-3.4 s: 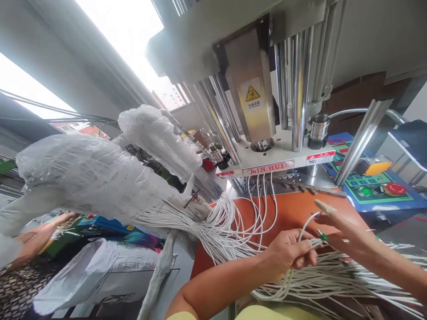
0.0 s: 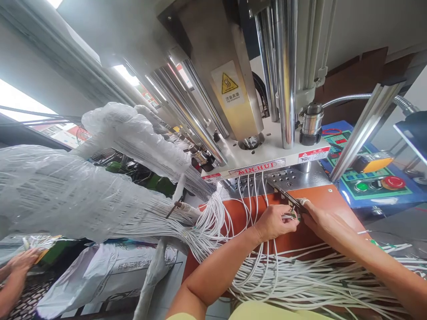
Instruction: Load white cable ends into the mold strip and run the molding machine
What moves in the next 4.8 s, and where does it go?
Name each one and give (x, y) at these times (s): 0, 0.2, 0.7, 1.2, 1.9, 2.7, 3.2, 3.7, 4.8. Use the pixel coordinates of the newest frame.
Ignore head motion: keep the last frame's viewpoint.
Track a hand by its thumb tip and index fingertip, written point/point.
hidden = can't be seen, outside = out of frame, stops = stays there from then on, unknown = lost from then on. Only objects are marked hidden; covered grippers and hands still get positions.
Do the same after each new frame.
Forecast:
small bunch of white cables with green ends: (270, 244) (270, 246) (270, 246) (269, 237) (264, 233) (269, 231) (270, 231) (271, 231) (263, 222)
left hand: (297, 224)/(295, 224) (297, 224)/(295, 224) (296, 223)/(294, 223) (290, 209)/(287, 208) (289, 210)/(282, 214) (291, 208)/(291, 211) (296, 211)/(287, 214) (294, 207)/(290, 212) (285, 200)/(283, 205)

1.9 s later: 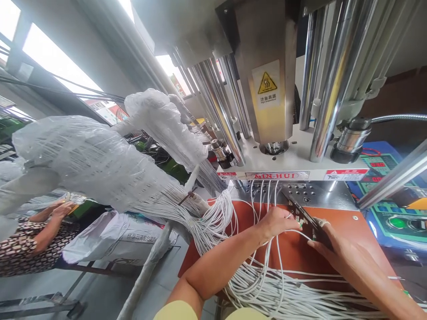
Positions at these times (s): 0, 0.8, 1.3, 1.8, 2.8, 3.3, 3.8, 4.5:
small bunch of white cables with green ends: (272, 244) (276, 243) (278, 243) (279, 244) (271, 232) (272, 233) (273, 238) (273, 238)
left hand: (304, 227)/(294, 229) (306, 225)/(305, 228) (311, 230)/(300, 230) (310, 225)/(303, 229) (299, 215)/(296, 220) (298, 215)/(295, 217) (299, 214)/(294, 221) (291, 204)/(293, 204)
right hand: (314, 240)/(316, 230) (312, 236)/(315, 227) (313, 236)/(316, 228) (313, 236)/(317, 229) (315, 236)/(315, 227) (314, 234)/(314, 224) (315, 240)/(319, 231) (316, 236)/(325, 234)

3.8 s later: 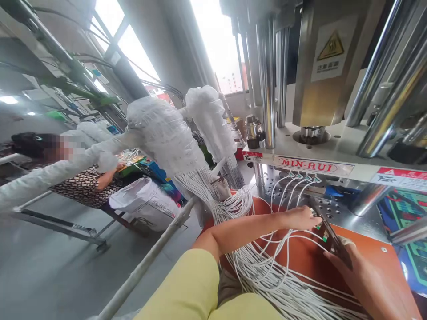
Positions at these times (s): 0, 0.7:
left hand: (319, 224)/(312, 230) (312, 213)/(313, 214)

